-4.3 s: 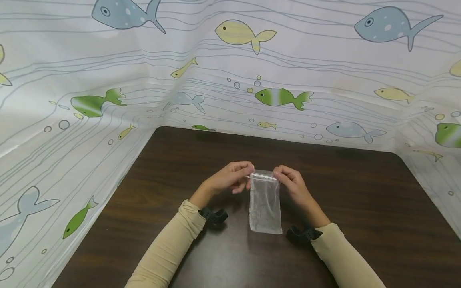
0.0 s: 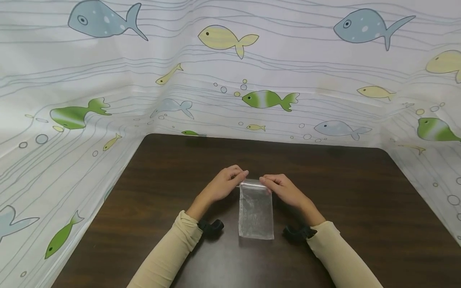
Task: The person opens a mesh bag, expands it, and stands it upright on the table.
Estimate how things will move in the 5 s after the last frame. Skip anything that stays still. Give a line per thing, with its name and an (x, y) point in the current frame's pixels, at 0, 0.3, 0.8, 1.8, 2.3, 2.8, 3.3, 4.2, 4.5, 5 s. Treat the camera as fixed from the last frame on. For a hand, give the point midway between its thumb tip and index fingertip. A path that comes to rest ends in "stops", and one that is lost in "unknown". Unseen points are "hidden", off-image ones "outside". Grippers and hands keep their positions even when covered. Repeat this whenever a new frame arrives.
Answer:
translucent white mesh drawstring bag: (256, 210) (257, 209) (265, 214) (259, 205) (264, 209) (260, 207) (259, 214) (263, 216) (267, 218) (266, 214)
left hand: (242, 179) (242, 183) (243, 195) (243, 184) (243, 186) (243, 185) (244, 195) (246, 196) (245, 197) (249, 195)

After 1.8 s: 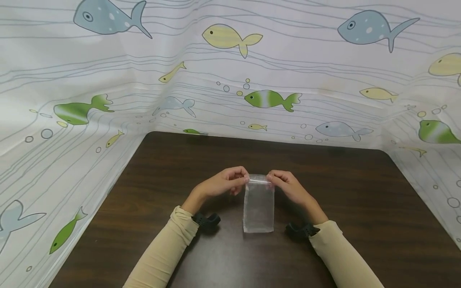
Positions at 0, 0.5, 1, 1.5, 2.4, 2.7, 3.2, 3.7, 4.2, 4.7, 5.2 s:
translucent white mesh drawstring bag: (259, 204) (264, 209) (260, 206) (259, 213) (264, 216) (268, 218) (267, 213) (262, 216) (263, 212) (262, 213) (256, 208)
left hand: (244, 183) (245, 185) (245, 185) (245, 194) (247, 195) (246, 197) (250, 194) (246, 194) (246, 191) (245, 189) (244, 185)
right hand: (265, 183) (268, 185) (266, 184) (262, 188) (269, 193) (270, 192) (270, 190) (268, 192) (268, 190) (268, 190) (264, 190)

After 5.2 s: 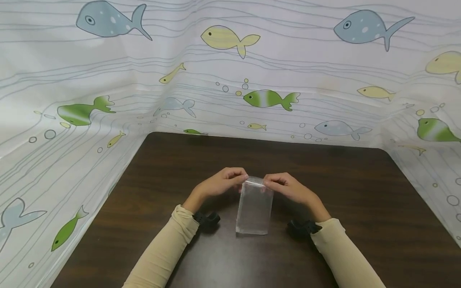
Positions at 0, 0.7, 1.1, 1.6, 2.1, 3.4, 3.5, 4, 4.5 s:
translucent white mesh drawstring bag: (255, 206) (256, 194) (254, 188) (251, 180) (250, 172) (254, 172) (254, 172) (253, 175) (250, 181)
left hand: (243, 183) (246, 178) (246, 185) (242, 178) (241, 172) (242, 176) stops
right hand: (263, 188) (268, 177) (267, 173) (264, 166) (261, 168) (262, 178) (263, 179) (264, 181) (266, 181)

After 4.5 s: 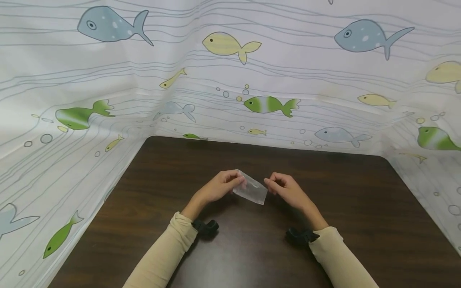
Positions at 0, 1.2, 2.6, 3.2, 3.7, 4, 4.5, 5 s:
translucent white mesh drawstring bag: (250, 187) (249, 184) (254, 182) (258, 180) (259, 181) (255, 174) (254, 170) (252, 168)
left hand: (241, 184) (249, 189) (248, 190) (245, 186) (248, 186) (243, 178) stops
right hand: (265, 187) (252, 196) (254, 194) (260, 192) (259, 189) (257, 185) (254, 186) (258, 182)

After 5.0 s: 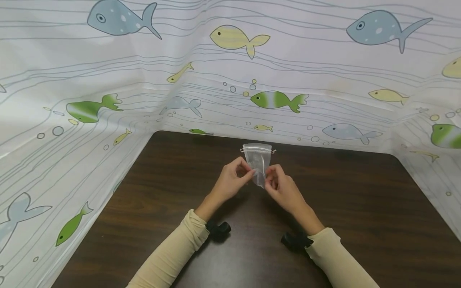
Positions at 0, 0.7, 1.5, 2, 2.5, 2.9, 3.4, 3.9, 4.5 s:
right hand: (264, 178) (264, 183) (261, 179) (263, 184) (271, 179) (266, 181) (270, 183) (271, 181) (274, 181)

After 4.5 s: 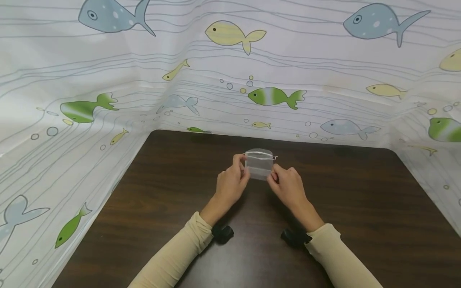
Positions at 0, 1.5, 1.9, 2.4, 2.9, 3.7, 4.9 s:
translucent white mesh drawstring bag: (259, 164) (258, 168) (255, 172) (251, 175) (256, 175) (259, 174) (265, 171)
left hand: (243, 164) (241, 154) (240, 159) (242, 160) (251, 170) stops
right hand: (272, 178) (271, 182) (270, 184) (265, 183) (262, 171) (265, 171) (276, 160)

